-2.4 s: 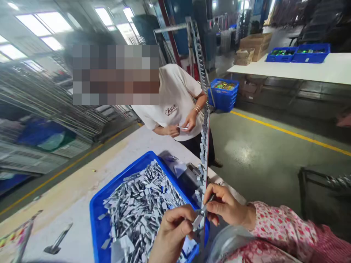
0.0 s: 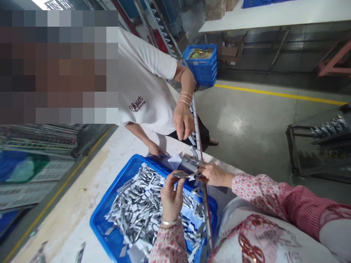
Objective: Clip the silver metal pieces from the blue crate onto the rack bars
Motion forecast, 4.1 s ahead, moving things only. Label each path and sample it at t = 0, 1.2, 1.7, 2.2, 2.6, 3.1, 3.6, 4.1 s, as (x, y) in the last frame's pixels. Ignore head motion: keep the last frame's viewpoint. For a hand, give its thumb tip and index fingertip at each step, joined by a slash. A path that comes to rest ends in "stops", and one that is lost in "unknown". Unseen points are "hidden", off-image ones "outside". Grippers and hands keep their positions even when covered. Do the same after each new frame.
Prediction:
silver metal piece: hidden hidden (163, 206) (206, 232) (198, 234) (186, 231) (169, 220) (174, 192)
left hand: (183, 179)/(183, 176) (174, 196)/(172, 196) (160, 208)/(160, 208) outside (205, 258)/(188, 253) (197, 235)/(184, 237) (172, 221)/(170, 212) (178, 195)/(175, 190)
right hand: (196, 180)/(199, 177) (225, 177)/(223, 177) (214, 191)/(211, 188) (209, 232)/(202, 228) (209, 247)/(190, 219) (202, 244)/(204, 239) (197, 196)/(199, 196) (193, 194)/(196, 184)

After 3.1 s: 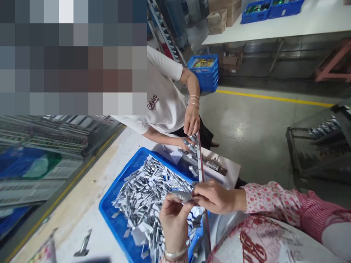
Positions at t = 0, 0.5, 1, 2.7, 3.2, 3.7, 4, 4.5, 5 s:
silver metal piece: (182, 196) (169, 188) (173, 170) hidden hidden hidden hidden hidden hidden
silver metal piece: hidden hidden hidden hidden (178, 205) (187, 211) (187, 226) (173, 210) (165, 191)
left hand: (191, 201)/(181, 202) (171, 188)/(170, 183) (177, 172)/(175, 169) unknown
right hand: (194, 201)/(196, 203) (193, 175)/(195, 177) (191, 179)/(194, 171) (210, 177)/(209, 179) (187, 214)/(181, 202) (189, 216)/(188, 211) (192, 227)/(188, 220) (183, 234)/(191, 221) (194, 190)/(196, 180)

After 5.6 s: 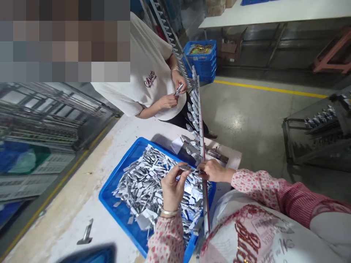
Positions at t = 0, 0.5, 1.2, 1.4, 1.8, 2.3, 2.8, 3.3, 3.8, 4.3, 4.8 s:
silver metal piece: (186, 169) (196, 171) hidden hidden hidden hidden hidden hidden hidden hidden hidden
silver metal piece: hidden hidden hidden (181, 186) (174, 209) (193, 230) (189, 200) (177, 186) (189, 185) stops
left hand: (189, 171)/(187, 167) (195, 173)/(194, 167) (187, 177)/(185, 177) (184, 178)/(185, 181) (172, 209)/(179, 202) (182, 237)/(187, 229) (188, 208)/(189, 197) (184, 189)/(181, 186) (190, 188)/(191, 185) (189, 190)/(191, 184) (187, 190)/(190, 185)
right hand: (198, 175)/(199, 172) (197, 177)/(199, 171) (213, 172)/(211, 173) (213, 170)/(212, 172) (191, 213)/(184, 196) (199, 207)/(198, 207) (192, 208)/(190, 198) (195, 191)/(200, 181) (197, 189)/(201, 183) stops

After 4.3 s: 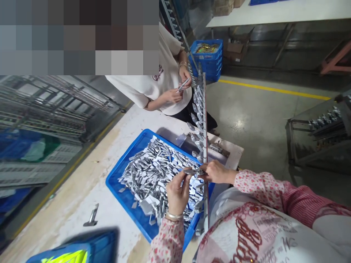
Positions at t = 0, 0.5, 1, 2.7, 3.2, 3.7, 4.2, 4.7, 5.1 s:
silver metal piece: (191, 172) (192, 173) (181, 176) hidden hidden hidden hidden hidden hidden
silver metal piece: hidden hidden hidden hidden hidden (203, 224) (197, 212) (175, 191) (179, 182)
left hand: (191, 175)/(193, 170) (189, 175)/(192, 171) (180, 178)/(182, 173) unknown
right hand: (199, 177)/(202, 173) (199, 177)/(202, 173) (199, 177)/(202, 175) (220, 175)/(217, 178) unknown

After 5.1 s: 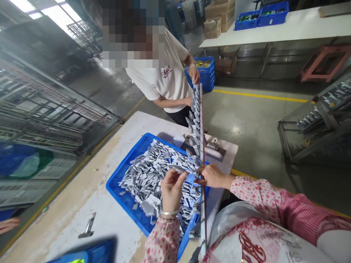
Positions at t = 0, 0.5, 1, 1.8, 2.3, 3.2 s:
silver metal piece: (180, 171) (190, 172) hidden hidden hidden hidden
silver metal piece: hidden hidden hidden hidden (193, 204) (174, 205)
left hand: (187, 173)/(183, 172) (191, 174)/(191, 172) (192, 179)/(192, 175) (198, 184)/(197, 186) (181, 207)/(180, 208) (188, 218)/(183, 209)
right hand: (194, 182)/(199, 175) (196, 181)/(199, 177) (197, 183)/(200, 177) (205, 179)/(205, 176) (193, 215)/(188, 204) (197, 210)/(187, 191)

